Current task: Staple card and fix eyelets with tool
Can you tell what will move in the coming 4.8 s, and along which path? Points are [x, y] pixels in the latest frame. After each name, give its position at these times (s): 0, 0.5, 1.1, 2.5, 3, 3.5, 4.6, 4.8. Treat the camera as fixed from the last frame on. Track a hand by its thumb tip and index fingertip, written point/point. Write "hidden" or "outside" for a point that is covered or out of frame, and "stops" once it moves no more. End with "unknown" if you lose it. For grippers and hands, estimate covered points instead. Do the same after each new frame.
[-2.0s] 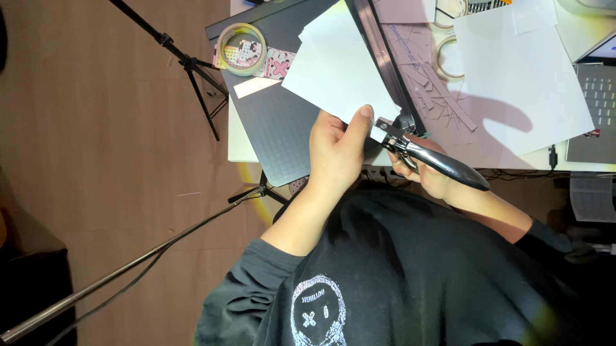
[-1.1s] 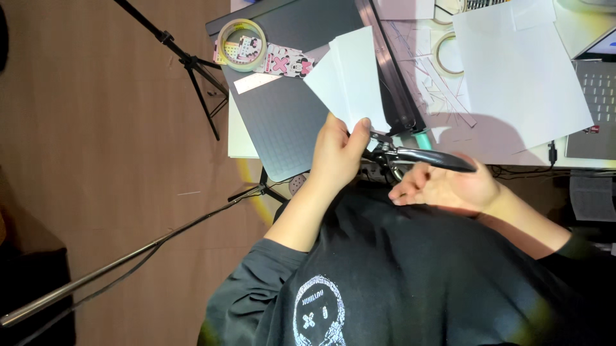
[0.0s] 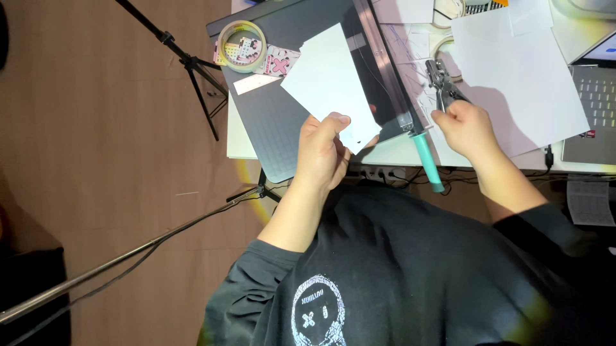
stack of printed cards with white backs: [330, 85] [341, 89] [357, 103] [347, 111] [337, 112] [344, 131] [345, 126] [357, 123]
left hand: [350, 114]/[349, 105] [352, 127]/[356, 127] [342, 122]/[343, 110] [341, 133]/[340, 109] [333, 117]/[333, 107] [313, 119]/[331, 106] [342, 126]/[332, 101] [361, 127]/[343, 93]
right hand: [433, 115]/[450, 125] [422, 118]/[434, 122] [352, 113]/[356, 98] [350, 127]/[347, 100] [345, 132]/[345, 105] [354, 152]/[362, 97] [358, 138]/[360, 126] [351, 130]/[350, 119]

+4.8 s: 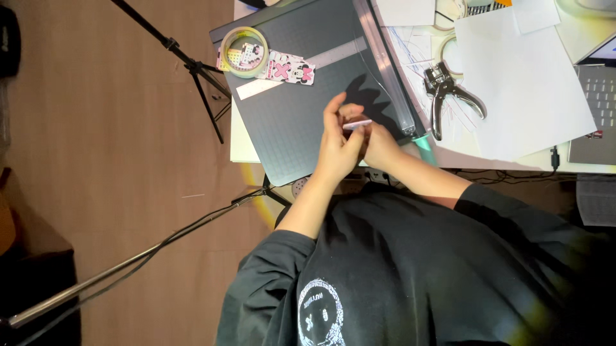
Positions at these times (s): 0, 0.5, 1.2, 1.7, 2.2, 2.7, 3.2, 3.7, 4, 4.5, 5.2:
stack of printed cards with white backs: [357, 125] [360, 125] [348, 99] [359, 117] [357, 119] [347, 111] [354, 139] [359, 130] [363, 126] [373, 138] [358, 140]
white tub of gold eyelets: hidden hidden hidden hidden hidden hidden hidden outside outside outside [422, 31]
left hand: [361, 129]/[342, 96] [366, 127]/[354, 124] [348, 104]/[348, 97] [356, 120]/[356, 112] [356, 124]/[353, 116] [355, 124]/[352, 118] [363, 117]/[364, 104] [360, 106]/[365, 96] [364, 101]/[368, 93] [374, 112]/[380, 108] [360, 116]/[353, 107]
right hand: [351, 132]/[351, 121] [350, 140]/[357, 107] [341, 122]/[343, 103] [352, 123]/[352, 106] [353, 128]/[351, 110] [352, 141]/[349, 100] [367, 170]/[375, 100] [373, 161]/[378, 93] [454, 21]/outside [484, 4]/[485, 6] [414, 68]/[413, 64]

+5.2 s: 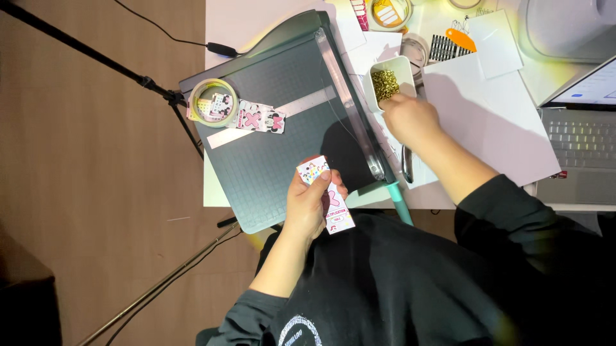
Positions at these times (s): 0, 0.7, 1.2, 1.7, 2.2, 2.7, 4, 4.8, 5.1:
stack of printed cards with white backs: [327, 194] [309, 202] [308, 200] [309, 201] [322, 204] [321, 213] [312, 223] [320, 218] [323, 217]
small gold eyelet: hidden hidden hidden [387, 84] [431, 131] hidden [400, 78] [412, 74] [412, 72]
left hand: [329, 172]/[322, 161] [308, 178]/[304, 171] [306, 175]/[304, 169] [307, 177]/[304, 175] [326, 181]/[322, 171] [325, 191]/[321, 185] [313, 201]/[308, 192] [322, 196]/[319, 188] [324, 195]/[319, 187]
right hand: [385, 113]/[385, 109] [385, 90]/[383, 88] [389, 93]/[381, 89] [397, 89]/[386, 83] [430, 139]/[436, 127] [402, 93]/[393, 95] [401, 79]/[398, 75] [412, 75]/[407, 72] [412, 72]/[406, 71]

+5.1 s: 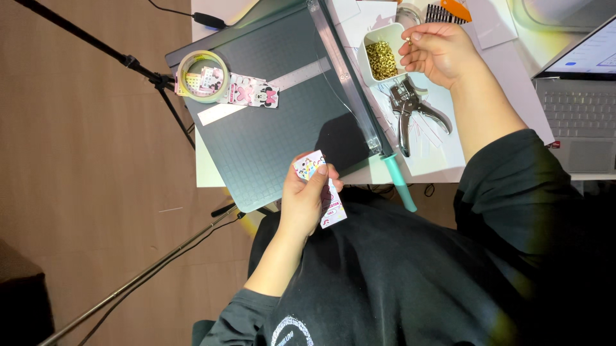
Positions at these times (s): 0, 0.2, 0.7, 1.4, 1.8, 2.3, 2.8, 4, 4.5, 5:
stack of printed cards with white backs: [322, 188] [324, 188] [326, 183] [326, 177] [321, 182] [318, 186] [325, 178] [312, 200] [304, 201] [308, 184]
small gold eyelet: hidden hidden hidden hidden hidden hidden [398, 56] [333, 122] [330, 128] [351, 166]
left hand: [323, 165]/[318, 159] [326, 165]/[320, 158] [326, 160]/[322, 155] [328, 154]/[323, 150] [322, 158]/[318, 153] [318, 164]/[312, 158] [329, 155]/[324, 151] [312, 179]/[306, 165] [305, 180]/[300, 167] [319, 176]/[316, 159]
right hand: [410, 39]/[403, 38] [404, 48]/[400, 44] [399, 72]/[394, 64] [397, 71]/[398, 70] [400, 65]/[389, 70] [389, 69]/[390, 71] [404, 56]/[401, 54] [346, 116]/[343, 108] [331, 129]/[329, 124] [352, 166]/[346, 161]

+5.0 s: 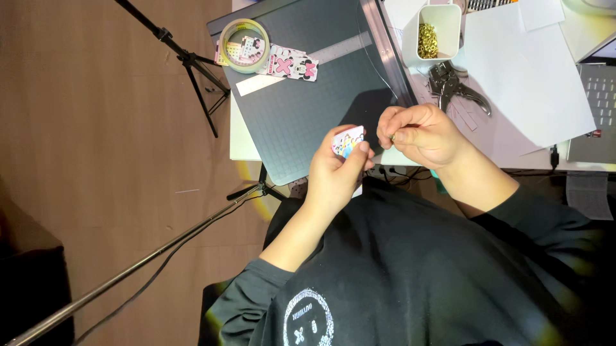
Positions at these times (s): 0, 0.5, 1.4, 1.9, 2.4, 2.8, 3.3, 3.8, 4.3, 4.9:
stack of printed cards with white backs: [351, 154] [351, 160] [367, 158] [373, 157] [378, 154] [383, 154] [387, 148] [394, 162] [388, 152] [397, 162]
small gold eyelet: [394, 138] [377, 147] [376, 157] [380, 156] [385, 154] [389, 152] [390, 149] [395, 164] [396, 149] [395, 159]
left hand: [364, 145]/[360, 130] [376, 144]/[360, 130] [384, 161]/[381, 144] [387, 161]/[389, 147] [391, 161]/[389, 150] [394, 158]/[393, 152] [398, 155]/[395, 154] [405, 168]/[401, 166] [388, 157]/[387, 158] [388, 166]/[387, 174]
right hand: [395, 138]/[389, 133] [378, 147]/[380, 141] [378, 157]/[381, 153] [382, 150]/[380, 149] [384, 149]/[384, 149] [390, 148]/[394, 146] [393, 147]/[397, 143] [394, 156]/[396, 153] [396, 146]/[399, 145] [398, 153]/[402, 152]

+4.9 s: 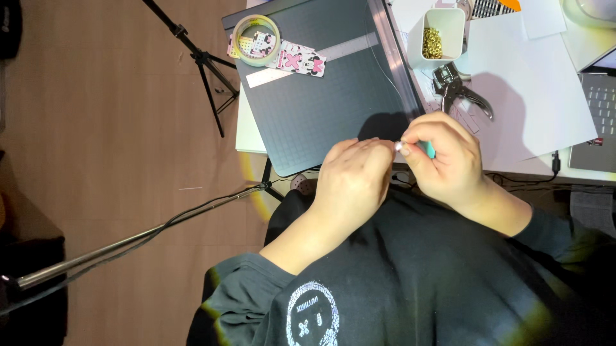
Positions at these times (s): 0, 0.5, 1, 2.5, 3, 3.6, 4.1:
stack of printed cards with white backs: [398, 148] [351, 128] [383, 153] [375, 161] [362, 147] [373, 150] [382, 155]
small gold eyelet: [396, 145] [394, 152] [395, 158] [372, 120] [354, 112] [382, 127] [392, 137]
left hand: [388, 150]/[387, 159] [386, 157]/[391, 146] [386, 159]/[385, 147] [362, 129]/[363, 129] [346, 126]/[345, 113] [372, 131]/[372, 124] [381, 136]/[379, 122]
right hand: [399, 140]/[403, 139] [395, 162]/[388, 155] [394, 161]/[393, 158] [409, 127]/[419, 71] [376, 156]/[368, 124] [381, 133]/[380, 123] [391, 143]/[389, 136]

